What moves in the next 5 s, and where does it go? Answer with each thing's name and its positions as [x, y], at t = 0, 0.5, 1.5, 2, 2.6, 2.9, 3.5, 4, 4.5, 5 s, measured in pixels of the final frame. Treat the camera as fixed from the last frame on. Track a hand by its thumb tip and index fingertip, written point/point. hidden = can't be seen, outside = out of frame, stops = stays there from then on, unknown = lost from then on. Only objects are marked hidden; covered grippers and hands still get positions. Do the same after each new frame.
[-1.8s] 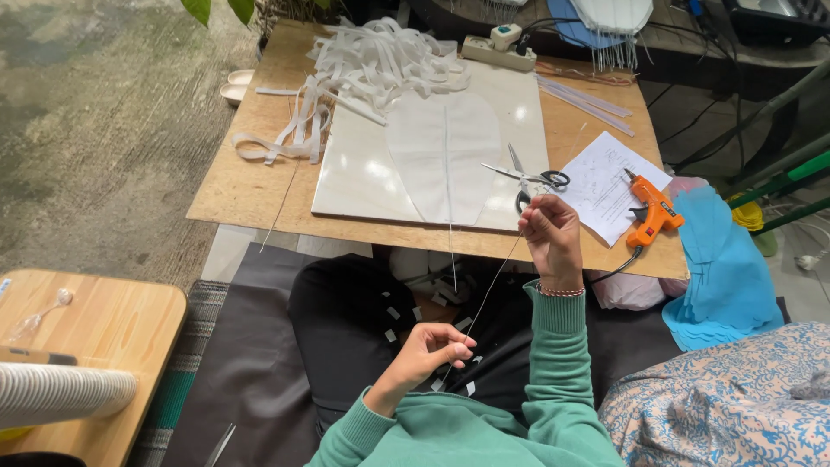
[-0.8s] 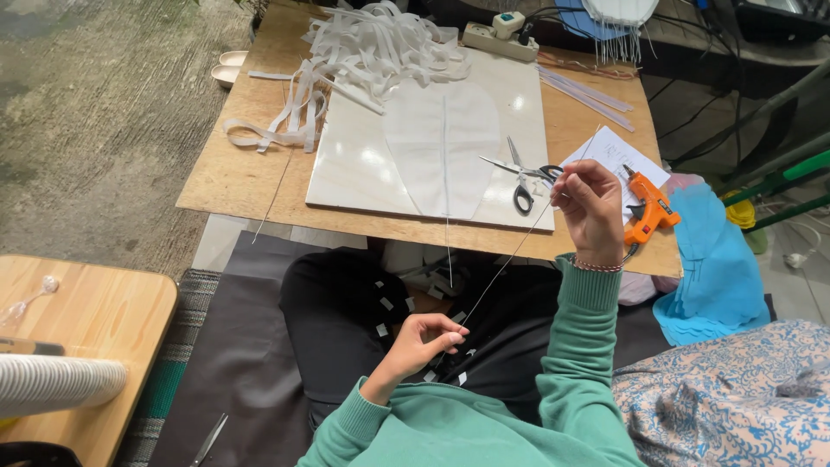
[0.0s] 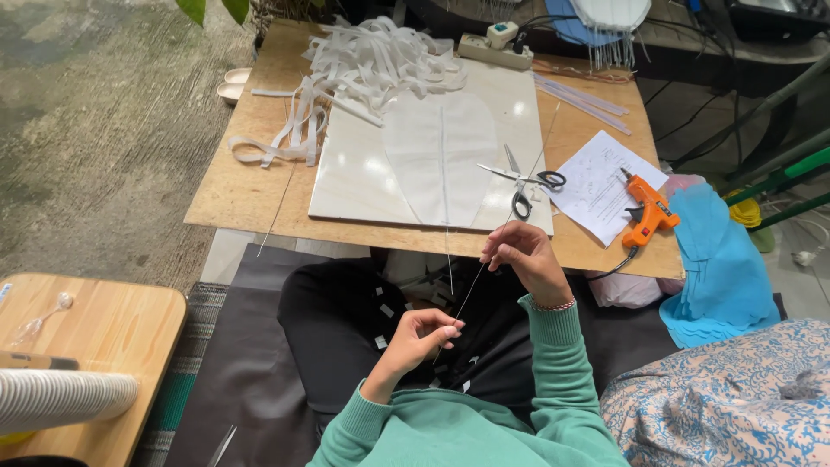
thin white wire: [497, 243] [497, 244] [534, 210] [538, 220] [527, 219] [520, 215] [520, 212] [522, 207] [515, 205] [514, 200]
left hand: [455, 329]/[459, 323] [460, 331]/[462, 326] [451, 294]/[458, 288] [452, 296]/[460, 291] [454, 299]/[458, 295] [440, 295]/[446, 291] [436, 291]/[446, 286] [445, 293]/[449, 289] [443, 294]/[447, 289] [460, 281]/[468, 273]
right hand: [498, 247]/[491, 237] [494, 246]/[497, 240] [516, 219]/[519, 215] [524, 226]/[528, 222] [512, 227]/[517, 226] [507, 224]/[510, 220] [504, 219]/[508, 220] [502, 216]/[506, 215] [506, 206]/[510, 203] [515, 195]/[516, 193]

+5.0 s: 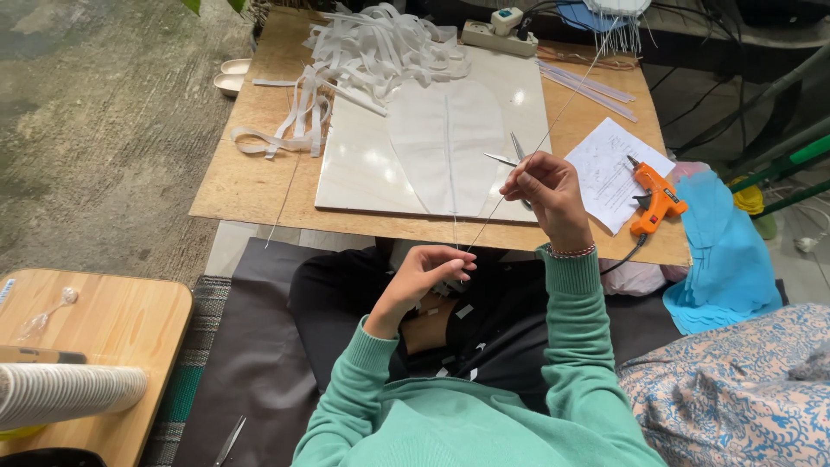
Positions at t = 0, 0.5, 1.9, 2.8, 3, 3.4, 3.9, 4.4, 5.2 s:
thin white wire: [517, 179] [496, 188] [521, 215] [510, 253] [508, 255] [491, 243] [482, 248] [451, 235] [410, 178]
left hand: [464, 261]/[472, 254] [462, 268]/[465, 262] [441, 326]/[446, 326] [454, 298]/[461, 304] [456, 295]/[463, 299] [439, 285]/[446, 290] [434, 292]/[440, 303] [418, 281]/[428, 289] [427, 172]/[423, 172]
right hand: [518, 175]/[519, 172] [501, 177]/[504, 172] [575, 128]/[567, 132] [529, 233]/[529, 235] [526, 230]/[526, 233] [505, 218]/[504, 222] [491, 220]/[492, 226] [490, 146]/[486, 136] [490, 115]/[502, 93]

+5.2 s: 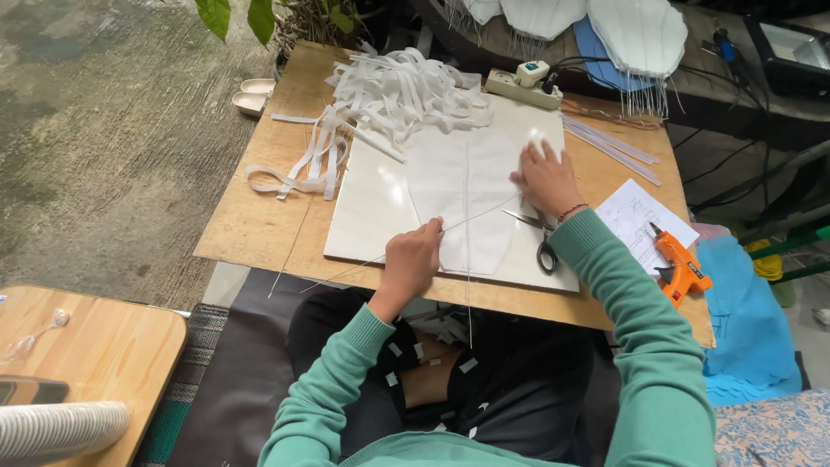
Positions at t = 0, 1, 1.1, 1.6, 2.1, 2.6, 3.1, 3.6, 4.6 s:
right hand: [508, 173]/[522, 150] [503, 148]/[506, 132] [500, 151]/[492, 132] [508, 148]/[489, 142] [478, 145]/[482, 141] [554, 106]/[557, 106] [546, 166]/[548, 142] [523, 295]/[505, 285] [502, 260]/[481, 240]

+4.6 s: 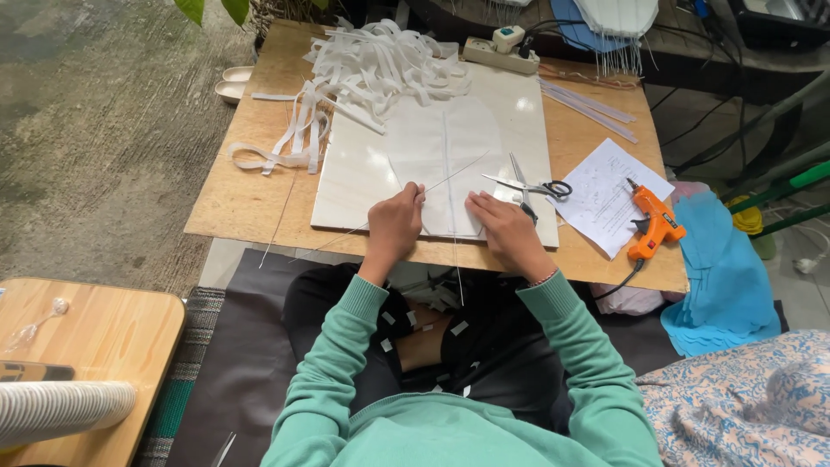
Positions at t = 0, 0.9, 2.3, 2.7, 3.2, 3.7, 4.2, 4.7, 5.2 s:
thin white wire: [396, 208] [432, 226] [489, 247] [483, 243] [485, 234] [481, 228] [486, 231] [502, 242] [506, 249]
left hand: [422, 198]/[417, 200] [446, 209]/[457, 215] [447, 304]/[463, 309] [443, 303]/[457, 309] [443, 301]/[457, 305] [434, 292]/[452, 291] [441, 298]/[460, 298] [452, 319]/[467, 325] [458, 323]/[472, 328]
right hand: [487, 221]/[465, 203] [504, 187]/[502, 152] [528, 144]/[515, 149] [522, 151]/[503, 153] [525, 135]/[515, 131] [524, 150]/[526, 141] [532, 153]/[533, 148] [549, 164]/[557, 163] [555, 166]/[562, 168]

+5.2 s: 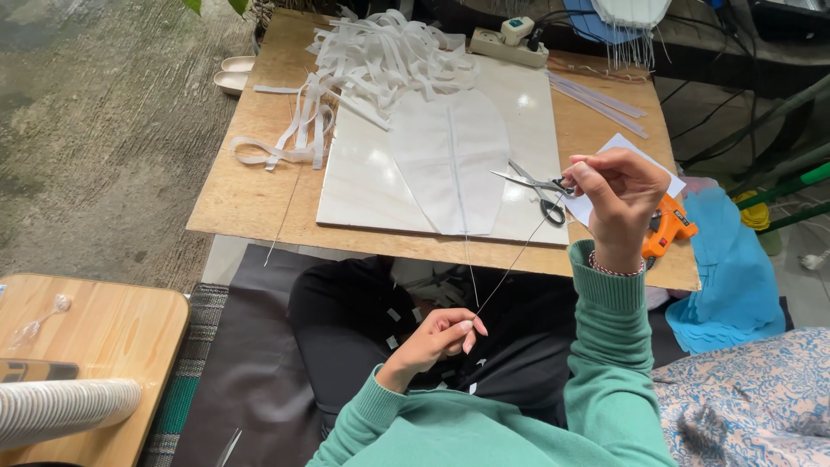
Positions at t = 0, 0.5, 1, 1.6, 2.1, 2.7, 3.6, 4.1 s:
thin white wire: [523, 249] [523, 247] [521, 247] [535, 253] [531, 255] [525, 256] [494, 269] [491, 305]
white fabric petal with wire stem: [451, 158] [451, 158] [451, 158] [451, 158] [451, 158] [451, 158] [451, 158] [464, 144]
left hand: [471, 322]/[485, 328] [471, 321]/[485, 327] [466, 332]/[477, 335] [470, 342]/[480, 347] [470, 349]/[473, 359] [474, 353]/[475, 360] [467, 322]/[478, 326] [469, 268]/[473, 248]
right hand: [576, 164]/[584, 166] [570, 159]/[572, 158] [553, 198]/[535, 195] [575, 187]/[569, 185] [570, 196]/[570, 193] [567, 193]/[567, 192] [505, 238]/[497, 237] [488, 277]/[481, 282]

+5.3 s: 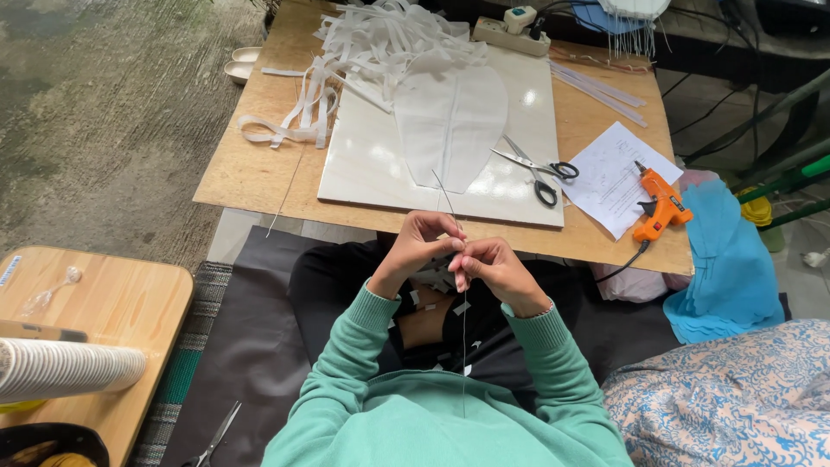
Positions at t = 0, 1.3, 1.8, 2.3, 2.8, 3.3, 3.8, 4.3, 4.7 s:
thin white wire: [464, 285] [498, 272] [516, 245] [447, 196] [435, 193] [421, 185] stops
white fabric petal with wire stem: [450, 125] [455, 121] [443, 140] [438, 142] [441, 139] stops
left hand: [463, 247]/[459, 237] [425, 189]/[441, 167] [446, 215]/[452, 189] [417, 180]/[410, 155] [435, 176]/[421, 149] stops
right hand: [459, 260]/[451, 267] [499, 302]/[493, 297] [519, 278]/[514, 270] [460, 227]/[460, 229] [448, 224]/[450, 225] [479, 197]/[485, 164] [480, 199]/[478, 179] [479, 199]/[480, 180] [419, 116]/[425, 116]

